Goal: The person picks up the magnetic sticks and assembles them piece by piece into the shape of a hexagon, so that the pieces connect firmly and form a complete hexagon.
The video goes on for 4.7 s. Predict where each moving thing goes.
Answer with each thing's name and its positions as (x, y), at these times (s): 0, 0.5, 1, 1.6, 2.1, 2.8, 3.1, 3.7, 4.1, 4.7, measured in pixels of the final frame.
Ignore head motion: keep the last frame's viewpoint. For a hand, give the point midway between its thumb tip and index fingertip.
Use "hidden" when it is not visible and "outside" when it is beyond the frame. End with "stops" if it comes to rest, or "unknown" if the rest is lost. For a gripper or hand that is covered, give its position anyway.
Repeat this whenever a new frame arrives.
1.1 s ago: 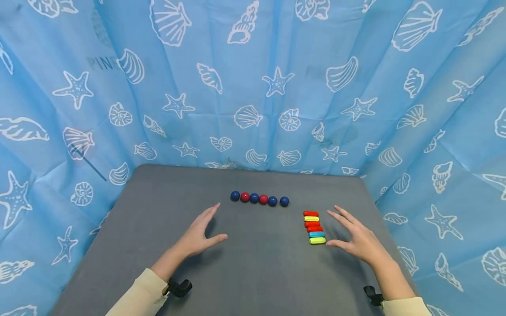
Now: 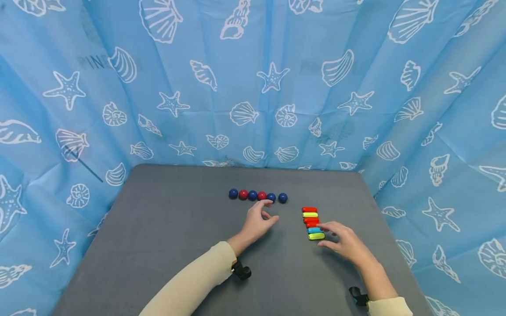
dark blue magnetic ball: (282, 198) (282, 198) (288, 208) (274, 214) (243, 225) (236, 234) stops
yellow magnetic stick: (316, 236) (316, 236) (316, 236) (316, 236) (316, 236) (317, 240) (313, 243) (295, 231) (283, 228) (269, 229)
left hand: (281, 209) (293, 201) (296, 209) (285, 213) (253, 224) (246, 234) stops
right hand: (324, 237) (320, 241) (321, 240) (320, 240) (321, 238) (321, 244) (317, 246) (298, 233) (286, 230) (272, 230)

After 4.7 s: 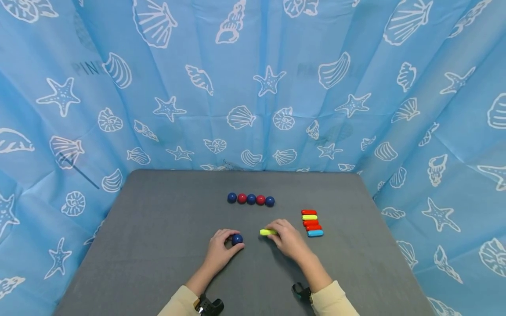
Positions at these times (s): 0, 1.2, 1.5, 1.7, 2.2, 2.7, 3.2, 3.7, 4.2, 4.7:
yellow magnetic stick: (268, 233) (248, 237) (246, 237) stops
dark blue magnetic ball: (270, 201) (270, 201) (270, 201) (270, 201) (270, 201) (270, 201) (271, 201) (274, 201) (268, 209) (262, 214)
right hand: (271, 234) (254, 236) (254, 235) (257, 230) (270, 210) (274, 200) (275, 201) (277, 200) (271, 209) (266, 215)

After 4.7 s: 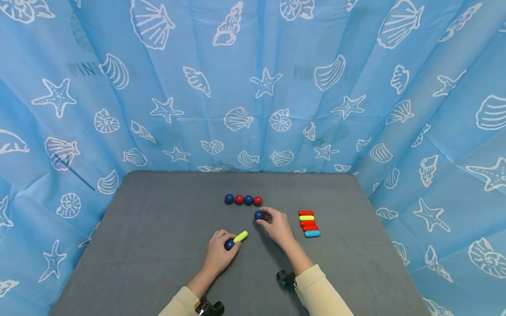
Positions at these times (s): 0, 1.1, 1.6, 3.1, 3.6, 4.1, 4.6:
dark blue magnetic ball: (229, 245) (228, 245) (234, 256) stops
dark blue magnetic ball: (259, 215) (249, 227) (246, 231) stops
right hand: (263, 216) (253, 227) (252, 230) (275, 224) (284, 225) (300, 227) (310, 231)

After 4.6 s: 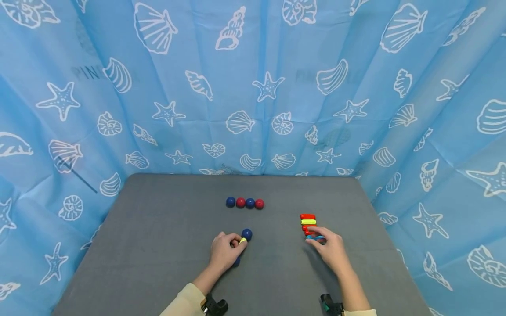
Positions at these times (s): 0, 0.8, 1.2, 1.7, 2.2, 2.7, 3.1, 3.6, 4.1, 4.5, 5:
yellow magnetic stick: (243, 241) (242, 242) (243, 241) (243, 241) (242, 240) (243, 241) (242, 241) (242, 240) (242, 241) (244, 255) (243, 258)
light blue magnetic stick: (314, 238) (317, 242) (316, 245) (302, 235) (291, 232) (278, 230) (271, 231) (263, 233) (259, 234) stops
right hand: (312, 235) (319, 244) (318, 247) (303, 236) (291, 234) (280, 231) (272, 232) (264, 233) stops

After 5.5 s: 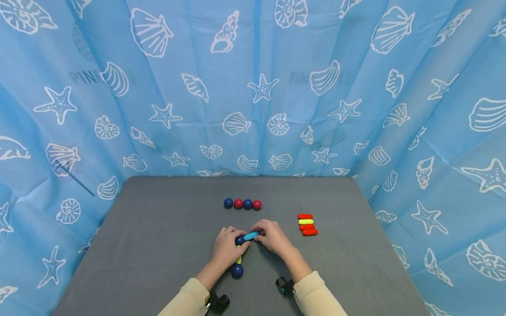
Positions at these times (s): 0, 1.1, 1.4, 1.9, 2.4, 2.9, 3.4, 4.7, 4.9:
red magnetic ball: (257, 205) (257, 205) (257, 205) (257, 205) (257, 205) (258, 205) (258, 209) (252, 229) (251, 230)
right hand: (258, 235) (263, 217) (263, 211) (261, 206) (261, 205) (263, 204) (262, 209) (256, 229) (255, 230)

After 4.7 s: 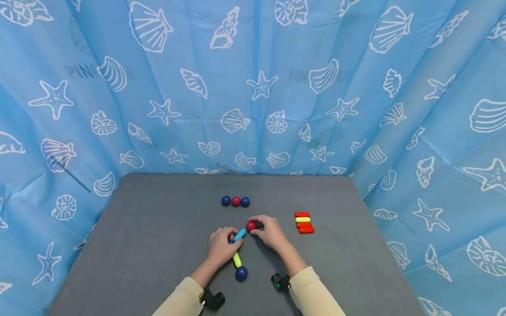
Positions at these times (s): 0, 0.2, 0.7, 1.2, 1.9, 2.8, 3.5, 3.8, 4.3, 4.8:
dark blue magnetic ball: (232, 241) (231, 242) hidden hidden (228, 253) stops
red magnetic ball: (251, 226) (249, 227) (247, 228) (241, 226) (236, 227) stops
red magnetic stick: (307, 230) (307, 230) (307, 230) (307, 230) (307, 230) (307, 231) (309, 236) (301, 228) (284, 224) (273, 222)
right hand: (255, 226) (253, 227) (253, 228) (257, 227) (284, 225) (311, 231) (312, 238) (304, 229) (287, 226) (275, 224)

